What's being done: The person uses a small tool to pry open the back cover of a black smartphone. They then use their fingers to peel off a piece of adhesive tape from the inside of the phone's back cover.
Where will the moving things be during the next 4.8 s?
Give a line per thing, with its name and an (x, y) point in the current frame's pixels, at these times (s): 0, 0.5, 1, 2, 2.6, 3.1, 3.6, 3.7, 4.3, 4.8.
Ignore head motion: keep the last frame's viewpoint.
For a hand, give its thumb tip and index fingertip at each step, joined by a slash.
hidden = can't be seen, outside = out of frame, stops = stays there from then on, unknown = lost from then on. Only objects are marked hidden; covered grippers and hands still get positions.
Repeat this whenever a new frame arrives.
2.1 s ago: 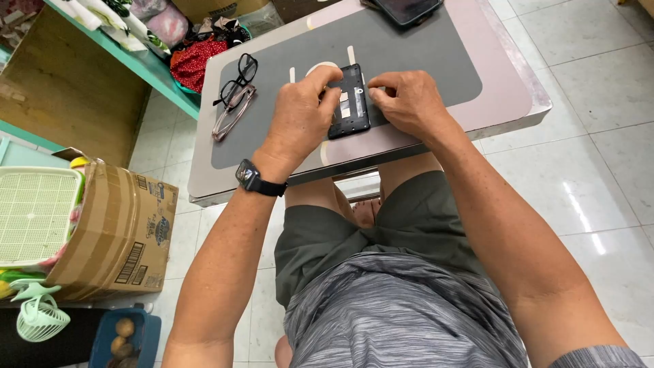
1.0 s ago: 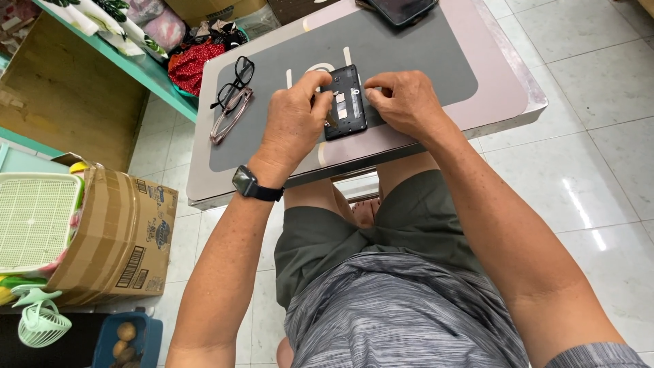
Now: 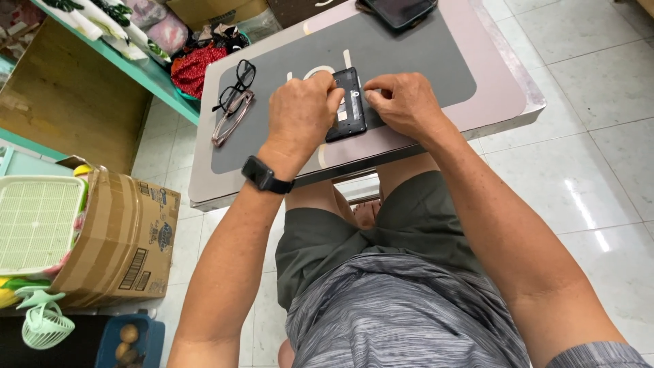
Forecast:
left hand: (338, 90)/(323, 97) (327, 100)/(346, 91) (334, 106)/(351, 85) (326, 99)/(334, 86) (327, 101)/(340, 81) (323, 111)/(351, 92) (327, 104)/(334, 96) (336, 100)/(327, 105) (328, 99)/(335, 85) (326, 108)/(348, 91)

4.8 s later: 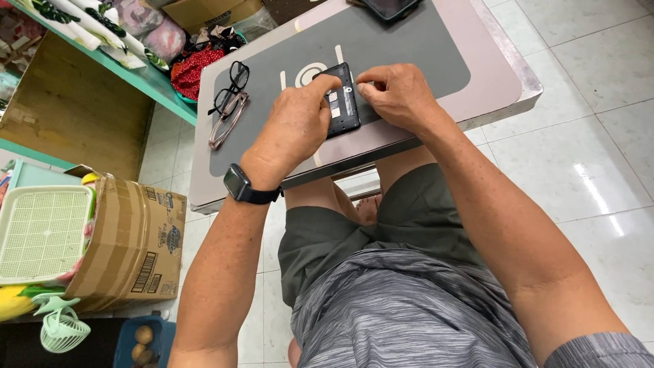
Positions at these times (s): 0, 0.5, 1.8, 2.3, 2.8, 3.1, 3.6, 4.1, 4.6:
left hand: (318, 106)/(339, 87) (324, 108)/(343, 86) (323, 102)/(335, 86) (326, 103)/(346, 89) (324, 104)/(339, 77) (335, 89)/(326, 100) (339, 97)/(337, 81) (337, 90)/(334, 90) (332, 89)/(330, 99)

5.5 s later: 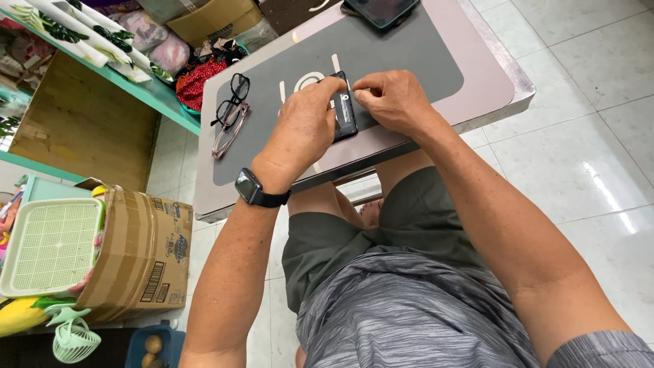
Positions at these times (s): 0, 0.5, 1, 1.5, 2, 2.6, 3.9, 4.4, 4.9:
left hand: (329, 113)/(345, 85) (333, 116)/(355, 94) (334, 106)/(332, 95) (339, 106)/(334, 91) (325, 108)/(336, 89) (325, 108)/(337, 88) (336, 106)/(342, 91) (337, 106)/(342, 92) (338, 92)/(337, 100)
right hand: (359, 91)/(349, 89) (359, 92)/(349, 89) (359, 91)/(349, 88) (360, 92)/(350, 88) (366, 93)/(356, 100) stops

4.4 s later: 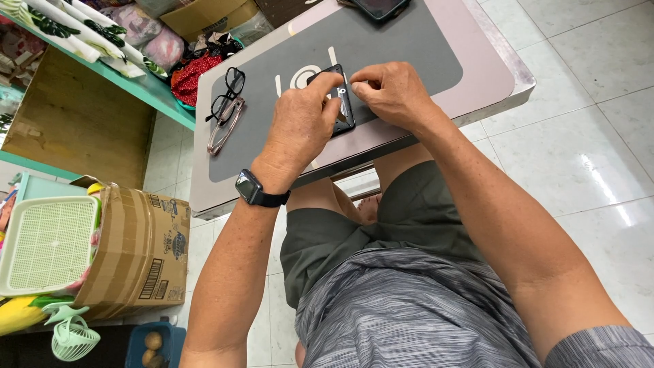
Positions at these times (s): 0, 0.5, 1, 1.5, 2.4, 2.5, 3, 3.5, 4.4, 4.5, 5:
left hand: (334, 100)/(340, 85) (335, 85)/(334, 94) (332, 96)/(343, 76) (336, 96)/(349, 86) (330, 95)/(343, 77) (337, 94)/(344, 84) (335, 96)/(356, 82) (328, 93)/(338, 101) (344, 85)/(341, 94) (339, 89)/(344, 90) (338, 92)/(346, 82)
right hand: (365, 86)/(355, 95) (364, 86)/(354, 94) (364, 86)/(353, 93) (365, 85)/(352, 93) (365, 86)/(361, 97) (365, 86)/(352, 93) (364, 86)/(373, 96) (364, 86)/(356, 95) (366, 87)/(352, 93) (365, 87)/(349, 91) (365, 86)/(359, 97)

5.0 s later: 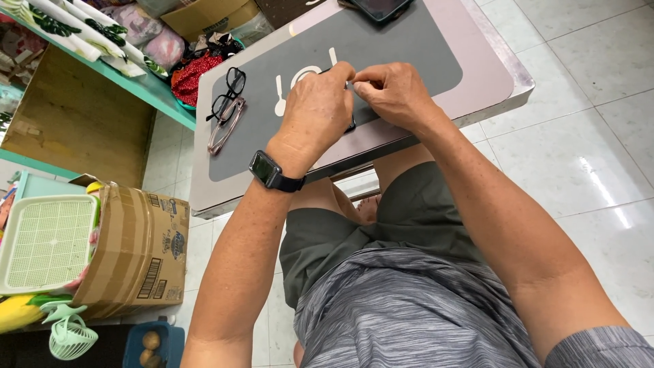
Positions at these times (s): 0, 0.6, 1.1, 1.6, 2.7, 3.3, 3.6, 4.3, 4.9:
left hand: (339, 92)/(347, 82) (335, 102)/(354, 86) (336, 98)/(349, 85) (335, 95)/(341, 83) (343, 105)/(347, 98) (357, 86)/(341, 75) (356, 89)/(362, 85) (333, 99)/(343, 78) (334, 100)/(355, 86)
right hand: (366, 87)/(359, 98) (361, 84)/(378, 98) (365, 86)/(352, 91) (365, 86)/(354, 93) (363, 85)/(357, 98) (366, 87)/(357, 96) (366, 86)/(374, 98) (364, 84)/(355, 92) (362, 82)/(358, 96)

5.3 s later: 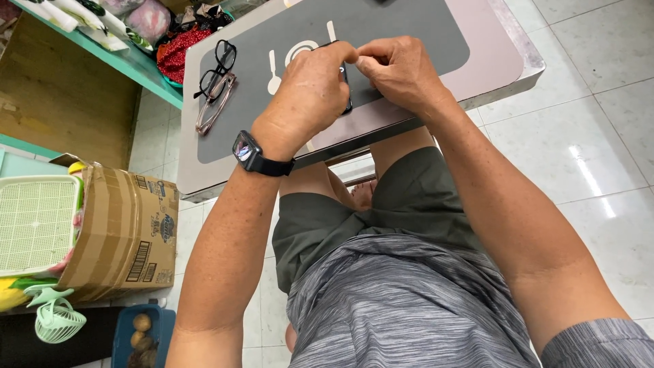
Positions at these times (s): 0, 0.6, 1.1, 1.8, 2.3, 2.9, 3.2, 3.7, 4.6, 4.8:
left hand: (331, 81)/(352, 62) (324, 79)/(352, 59) (335, 77)/(337, 66) (336, 76)/(341, 57) (332, 84)/(347, 56) (336, 77)/(338, 64) (337, 75)/(335, 80) (332, 74)/(340, 66) (327, 82)/(347, 71) (326, 82)/(342, 73)

